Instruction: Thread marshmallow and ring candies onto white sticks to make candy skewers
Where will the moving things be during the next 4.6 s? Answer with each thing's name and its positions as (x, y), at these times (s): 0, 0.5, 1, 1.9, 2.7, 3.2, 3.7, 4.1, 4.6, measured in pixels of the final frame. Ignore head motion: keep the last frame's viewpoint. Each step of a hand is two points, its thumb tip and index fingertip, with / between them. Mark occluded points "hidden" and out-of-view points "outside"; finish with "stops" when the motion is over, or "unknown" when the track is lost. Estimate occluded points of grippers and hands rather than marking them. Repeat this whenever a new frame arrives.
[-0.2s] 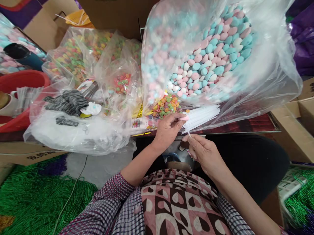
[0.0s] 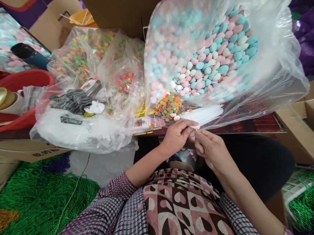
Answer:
white candy stick: (201, 142) (197, 133) (192, 135) (184, 128) (194, 130) (188, 132) (203, 128) (196, 136) (189, 136)
pink marshmallow: (195, 127) (194, 123) (188, 123) (180, 119) (190, 120) (184, 123) (203, 116) (191, 125) (185, 127)
orange ring candy: hidden hidden hidden (171, 107) (174, 107) (179, 112) (202, 112) (189, 120) (183, 122)
left hand: (193, 126)/(199, 125) (170, 112)/(168, 108) (171, 112)/(170, 107) (171, 106)/(172, 104) (175, 107)/(176, 105) (179, 111)/(181, 107) (178, 120)/(179, 121) (181, 121)/(180, 122) (182, 115)/(177, 115)
right hand: (192, 130)/(191, 137) (193, 129)/(187, 132) (186, 130)/(181, 132) (179, 126)/(174, 127) (190, 127)/(183, 128) (185, 129)/(178, 130) (201, 122)/(195, 126) (191, 131)/(186, 135) (186, 133)/(180, 138)

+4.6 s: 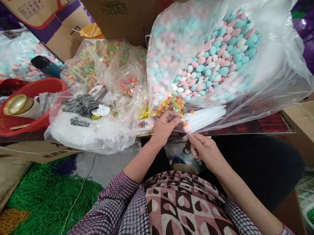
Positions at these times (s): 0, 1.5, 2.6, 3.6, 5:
white candy stick: (191, 136) (196, 131) (201, 130) (200, 119) (198, 139)
pink marshmallow: (187, 128) (194, 123) (199, 122) (199, 110) (193, 133)
orange ring candy: (185, 123) (193, 119) (197, 118) (198, 105) (189, 127)
left hand: (183, 116)/(178, 116) (184, 115)/(186, 115) (179, 117)/(177, 117) (179, 118)/(178, 116) (182, 114)/(178, 112)
right hand: (188, 134)/(182, 139) (197, 127)/(194, 135) (201, 127)/(196, 130) (197, 116)/(194, 118) (195, 139)/(188, 140)

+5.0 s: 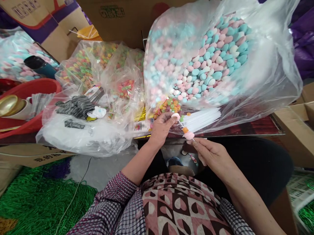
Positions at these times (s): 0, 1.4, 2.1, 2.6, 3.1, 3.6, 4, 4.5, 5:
white candy stick: (194, 142) (202, 132) (201, 134) (201, 135) (199, 135) (194, 132) (192, 135) stops
pink marshmallow: (189, 135) (201, 124) (199, 127) (199, 128) (196, 129) (192, 125) (189, 129) stops
orange ring candy: (185, 130) (200, 119) (199, 122) (198, 123) (195, 125) (191, 120) (188, 124) stops
pale pinkish-white marshmallow: (175, 117) (199, 114) (198, 117) (198, 117) (195, 119) (189, 115) (186, 119) (186, 120) (185, 122)
yellow-orange ring candy: hidden hidden hidden hidden hidden (174, 101) (178, 107) (180, 111) (183, 118)
left hand: (178, 116)/(175, 115) (172, 106)/(175, 105) (169, 106)/(172, 106) (173, 110)/(174, 111) (173, 109)/(173, 110) (176, 101)/(175, 103) (182, 106)/(180, 108) (182, 110)/(181, 112) (182, 118)/(187, 116)
right hand: (191, 141)/(185, 143) (198, 128)/(194, 132) (199, 131)/(193, 133) (198, 131)/(192, 134) (195, 133)/(190, 136) (193, 130)/(186, 135) (190, 134)/(184, 138) (190, 136)/(184, 139) (189, 135)/(185, 140)

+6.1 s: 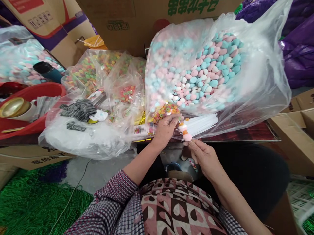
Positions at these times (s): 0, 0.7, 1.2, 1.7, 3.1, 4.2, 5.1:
white candy stick: (190, 143) (191, 140) (197, 137) (205, 136) (197, 131) (193, 149) (189, 145)
pink marshmallow: (187, 137) (187, 135) (195, 132) (204, 130) (196, 123) (190, 143) (186, 138)
orange ring candy: (185, 132) (185, 131) (194, 126) (203, 125) (195, 118) (186, 138) (184, 134)
pale pinkish-white marshmallow: (183, 128) (183, 127) (193, 122) (202, 120) (193, 113) (183, 134) (182, 131)
yellow-orange ring candy: (182, 124) (182, 124) (192, 118) (202, 116) (193, 109) (182, 130) (179, 129)
pale blue-white marshmallow: hidden hidden hidden (186, 97) (186, 131) (177, 122) (179, 124)
left hand: (178, 117)/(182, 115) (184, 116)/(178, 109) (188, 105)/(187, 104) (189, 98)/(189, 96) (192, 132)/(191, 130) (178, 119)/(178, 116) (179, 124)/(182, 121)
right hand: (188, 141)/(183, 144) (189, 138)/(187, 141) (196, 133)/(192, 138) (205, 132)/(201, 137) (189, 130)/(189, 128) (192, 148)/(185, 147) (186, 145)/(180, 147)

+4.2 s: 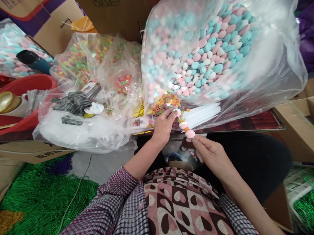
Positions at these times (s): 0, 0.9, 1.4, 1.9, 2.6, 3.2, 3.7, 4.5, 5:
white candy stick: (194, 140) (189, 136) (186, 137) (184, 136) (258, 118) (268, 120) stops
pink marshmallow: (190, 134) (186, 129) (183, 131) (182, 131) (256, 111) (262, 110) stops
pale blue-white marshmallow: (177, 113) (179, 115) (175, 115) (183, 111) hidden hidden hidden hidden hidden
white candy stick: hidden hidden hidden hidden hidden hidden (198, 117) (194, 136) (187, 133)
left hand: (178, 110)/(178, 107) (179, 115)/(182, 111) (174, 104)/(180, 107) (181, 106)/(187, 106) (183, 112)/(185, 109) (193, 111)/(189, 113) (184, 123)/(184, 127) (191, 141)/(189, 148) (172, 143)/(176, 130)
right hand: (192, 139)/(185, 139) (186, 136)/(180, 138) (185, 136)/(183, 139) (194, 132)/(188, 140) (265, 112)/(258, 119) (291, 118)/(278, 112) (205, 114)/(201, 111) (201, 124)/(203, 126) (211, 126)/(212, 126)

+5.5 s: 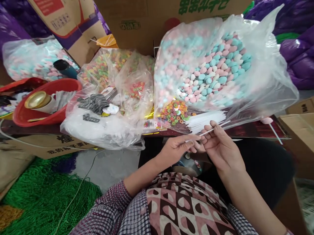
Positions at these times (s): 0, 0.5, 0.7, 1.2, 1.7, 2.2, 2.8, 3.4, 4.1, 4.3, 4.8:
white candy stick: (208, 132) (208, 129) (207, 132) (195, 129) (196, 132) (201, 136) (201, 134) (210, 125) (213, 126) (213, 126) (211, 140)
light blue marshmallow: hidden hidden hidden hidden hidden hidden (177, 107) (198, 119) (200, 118) (201, 119) (188, 114)
left hand: (195, 143)/(202, 141) (184, 116)/(184, 113) (183, 115)/(181, 115) (187, 105)/(184, 111) (182, 110)/(181, 112) (180, 113)/(177, 113) (176, 107)/(177, 107) (190, 102)/(192, 102) (200, 113)/(198, 114) (201, 115)/(196, 118) (192, 113)/(187, 113)
right hand: (215, 124)/(211, 123) (206, 120)/(203, 117) (204, 123)/(200, 122) (194, 126)/(189, 122) (194, 127)/(189, 124) (197, 127)/(192, 124) (198, 127)/(192, 124) (201, 116)/(198, 120) (203, 117)/(200, 119) (202, 118)/(202, 121) (203, 127)/(194, 125)

